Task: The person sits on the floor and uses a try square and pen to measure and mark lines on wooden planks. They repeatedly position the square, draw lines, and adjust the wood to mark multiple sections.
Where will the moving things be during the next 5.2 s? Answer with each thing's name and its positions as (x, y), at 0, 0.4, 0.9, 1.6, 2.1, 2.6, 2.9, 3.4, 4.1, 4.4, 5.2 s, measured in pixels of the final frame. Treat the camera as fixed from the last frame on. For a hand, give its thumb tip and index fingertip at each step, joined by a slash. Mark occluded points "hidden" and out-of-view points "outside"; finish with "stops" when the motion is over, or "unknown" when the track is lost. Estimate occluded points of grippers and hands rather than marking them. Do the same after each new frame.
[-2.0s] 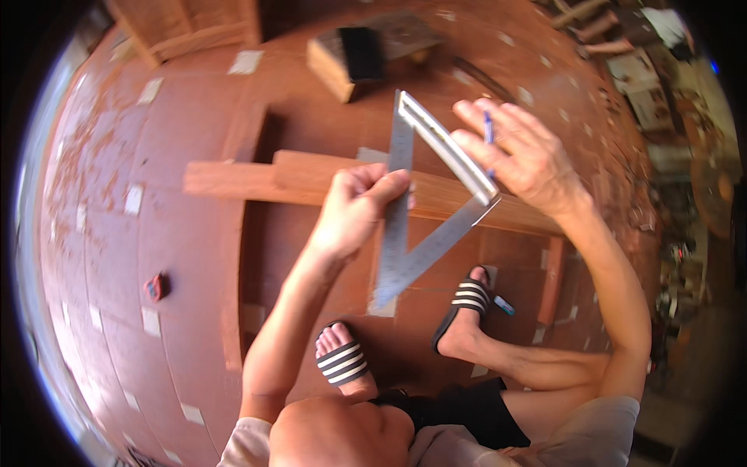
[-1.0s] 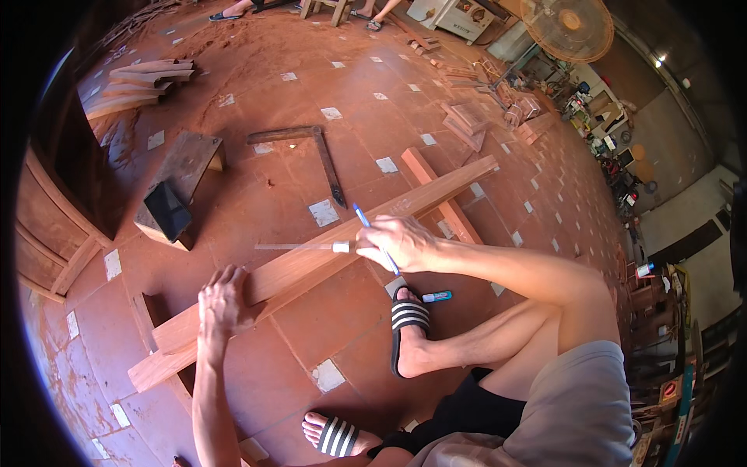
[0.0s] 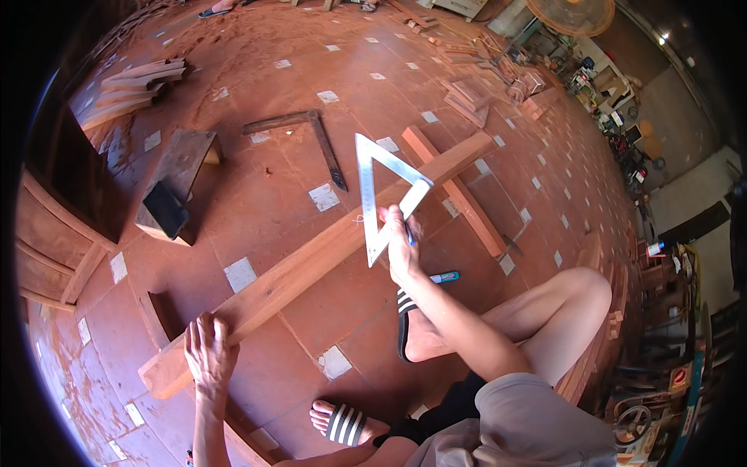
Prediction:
metal triangular try square: (386, 193) (384, 189) (200, 302) (187, 317) (187, 318) (199, 318) (217, 314) (200, 328) (178, 340) (198, 327) (177, 336)
blue ballpoint pen: (410, 235) (409, 230) (228, 288) (238, 310) (239, 308) (150, 317) (159, 333) (145, 325) (137, 324) (128, 316) (412, 163)
long wooden plank with tenon ends: (321, 257) (310, 257) (340, 229) stops
left hand: (226, 341)/(216, 315) (253, 326)/(226, 284) (273, 345)/(260, 344) (228, 334)/(221, 325) (226, 339)/(222, 330) (231, 337)/(223, 328) (234, 340)/(227, 331) (232, 346)/(223, 333) (232, 341)/(221, 330) (229, 345)/(217, 330) (226, 365)/(207, 349)
right hand: (393, 207)/(383, 212) (391, 204)/(388, 214) (247, 325)/(239, 313) (238, 332)/(226, 319) (240, 332)/(228, 318) (153, 339)/(162, 334) (169, 352)/(171, 343) (165, 337)/(159, 324) (156, 327)/(148, 315) (144, 321)/(149, 316) (410, 174)/(406, 177)

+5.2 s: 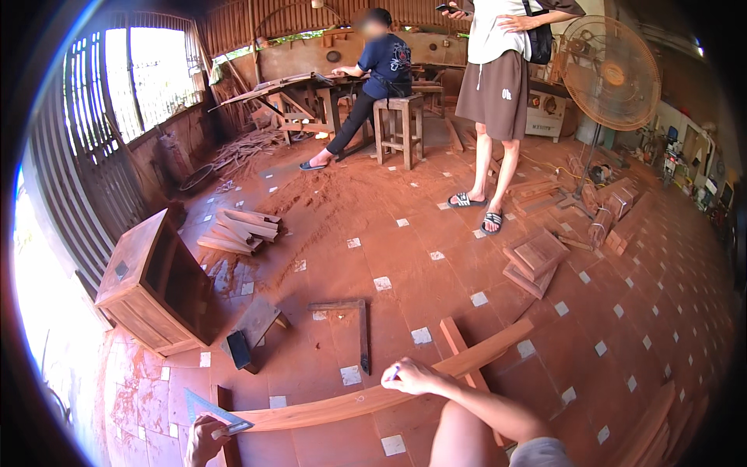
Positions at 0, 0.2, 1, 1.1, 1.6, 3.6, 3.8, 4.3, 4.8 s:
metal triangular try square: (212, 414) (213, 411) (334, 382) (339, 383) (339, 386) (335, 387) (337, 388) stops
blue ballpoint pen: (393, 374) (429, 383) (518, 407) (518, 407) (499, 387) hidden (644, 395) hidden (628, 396)
left hand: (231, 438)/(224, 427) (233, 435)/(224, 421) (358, 399)/(352, 387) (359, 401)/(355, 389) (367, 407)/(356, 391) (357, 409)/(344, 388) (361, 413)/(348, 392) stops
right hand: (385, 384)/(387, 383) (421, 379)/(417, 377) (511, 398)/(515, 396) (512, 398)/(517, 397) (494, 381)/(499, 380) unknown

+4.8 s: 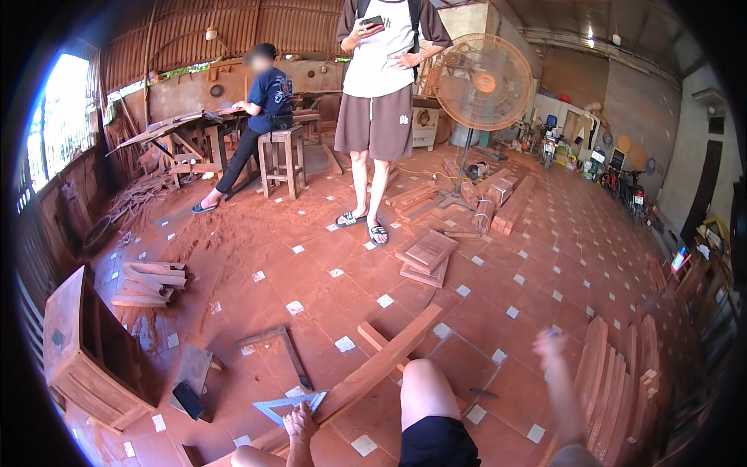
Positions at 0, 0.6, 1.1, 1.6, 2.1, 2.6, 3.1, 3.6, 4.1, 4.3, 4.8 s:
blue ballpoint pen: (552, 334) (442, 378) (445, 377) (450, 378) (448, 376) stops
right hand: (542, 331)/(545, 334) (427, 375)/(440, 364) (429, 375)/(441, 364) (436, 375)/(448, 364) (434, 375)/(447, 363) (432, 374)/(443, 363) stops

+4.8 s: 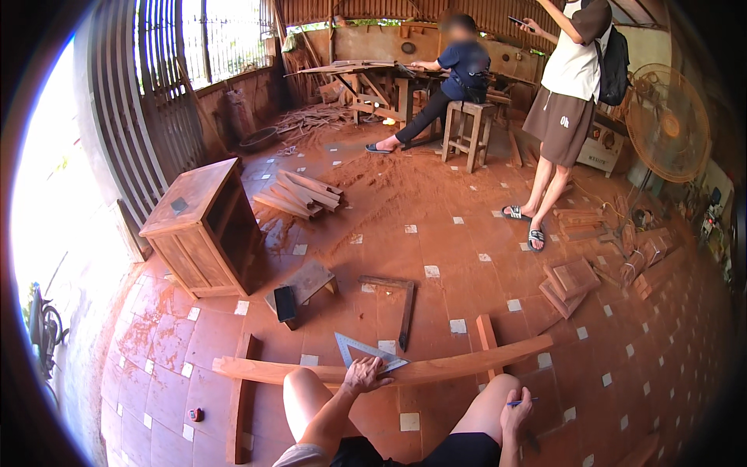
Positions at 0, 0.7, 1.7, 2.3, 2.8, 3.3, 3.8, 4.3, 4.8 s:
metal triangular try square: (365, 354) (364, 355) (407, 362) (477, 359) (479, 353) (477, 351) (497, 347) stops
blue ballpoint pen: (521, 402) (522, 404) hidden (562, 344) (544, 347) (522, 355) (539, 375) (547, 365) (527, 349)
long wooden plank with tenon ends: (393, 375) (393, 375) (393, 375) (446, 376) (427, 372) (412, 369) stops
left hand: (392, 379)/(379, 365) (388, 373)/(382, 365) (396, 373)/(402, 373) (467, 375)/(468, 374) (469, 385)/(476, 366) (471, 377)/(479, 364) (492, 371)/(500, 360) stops
right hand: (515, 392)/(524, 389) (515, 393)/(526, 390) (560, 373)/(561, 374) (557, 334)/(554, 340) (540, 336)/(538, 341) (520, 343)/(518, 345) (538, 359)/(529, 361) (554, 352)/(537, 352) (520, 343)/(516, 345)

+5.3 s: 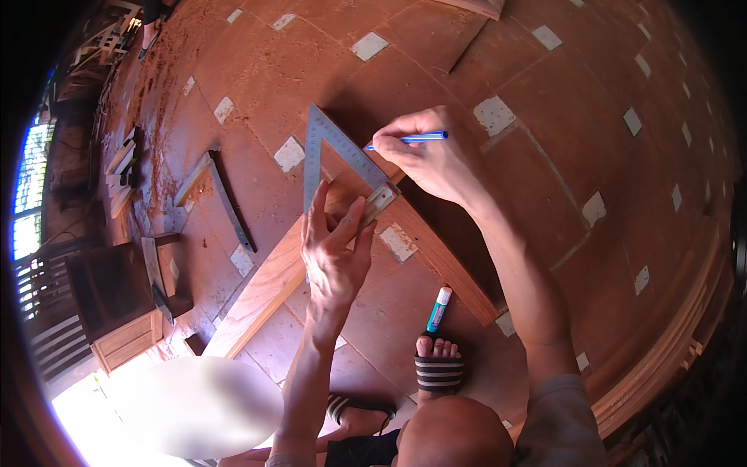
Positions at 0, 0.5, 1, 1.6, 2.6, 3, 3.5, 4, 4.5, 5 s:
metal triangular try square: (342, 173) (342, 174) (341, 173) (410, 317) (417, 50) (436, 33) (426, 67) (423, 66) (417, 79) (418, 80)
blue ballpoint pen: (410, 139) (407, 148) (395, 129) (466, 247) (496, 95) (511, 56) (487, 75) (484, 81) (471, 88) (477, 96)
long wooden plank with tenon ends: (296, 249) (296, 249) (296, 249) (296, 249) (276, 275) (300, 261) (309, 252) (331, 232) stops
left hand: (366, 227)/(359, 198) (366, 227)/(360, 197) (367, 225)/(360, 196) (380, 366)/(383, 331) (238, 347)/(219, 311) (253, 337)/(253, 298) (139, 466)/(99, 426) unknown
right hand: (377, 142)/(380, 143) (382, 154)/(384, 147) (367, 142)/(373, 139) (432, 267)/(434, 217) (443, 74)/(470, 106) (468, 48)/(491, 69) (453, 70)/(473, 68) (450, 71)/(471, 68) (450, 81)/(473, 82) (450, 84)/(472, 85)

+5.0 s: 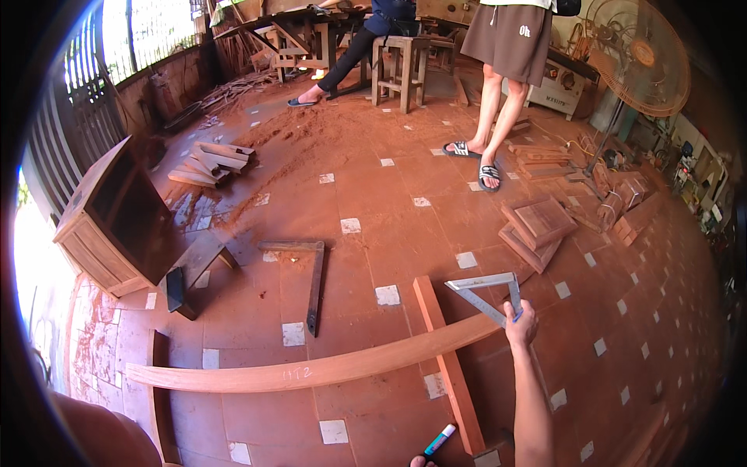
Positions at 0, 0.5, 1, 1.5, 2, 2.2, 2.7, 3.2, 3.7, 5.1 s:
metal triangular try square: (491, 295) (491, 295) (427, 341) (374, 365) (376, 367) (378, 366) (378, 371) (378, 372) (381, 370) (398, 371)
blue ballpoint pen: (517, 315) (519, 315) (470, 382) (412, 393) (419, 403) (420, 402) (463, 374) (427, 354) (447, 377) (447, 362)
left hand: (121, 352)/(109, 333) (131, 349)/(119, 332) (301, 303)/(286, 272) (363, 350)/(365, 338) (364, 349)/(365, 338) (364, 349)/(365, 337) (363, 348)/(365, 337) (365, 349)/(366, 337) (369, 347)/(370, 334) (383, 346)/(384, 334)
right hand: (507, 304)/(517, 309) (507, 302)/(517, 301) (452, 362)/(454, 362) (397, 382)/(406, 370) (406, 392)/(410, 383) (408, 393)/(410, 385) (451, 359)/(446, 356) (412, 350)/(414, 347) (431, 372)/(433, 371) (434, 356)/(435, 353)

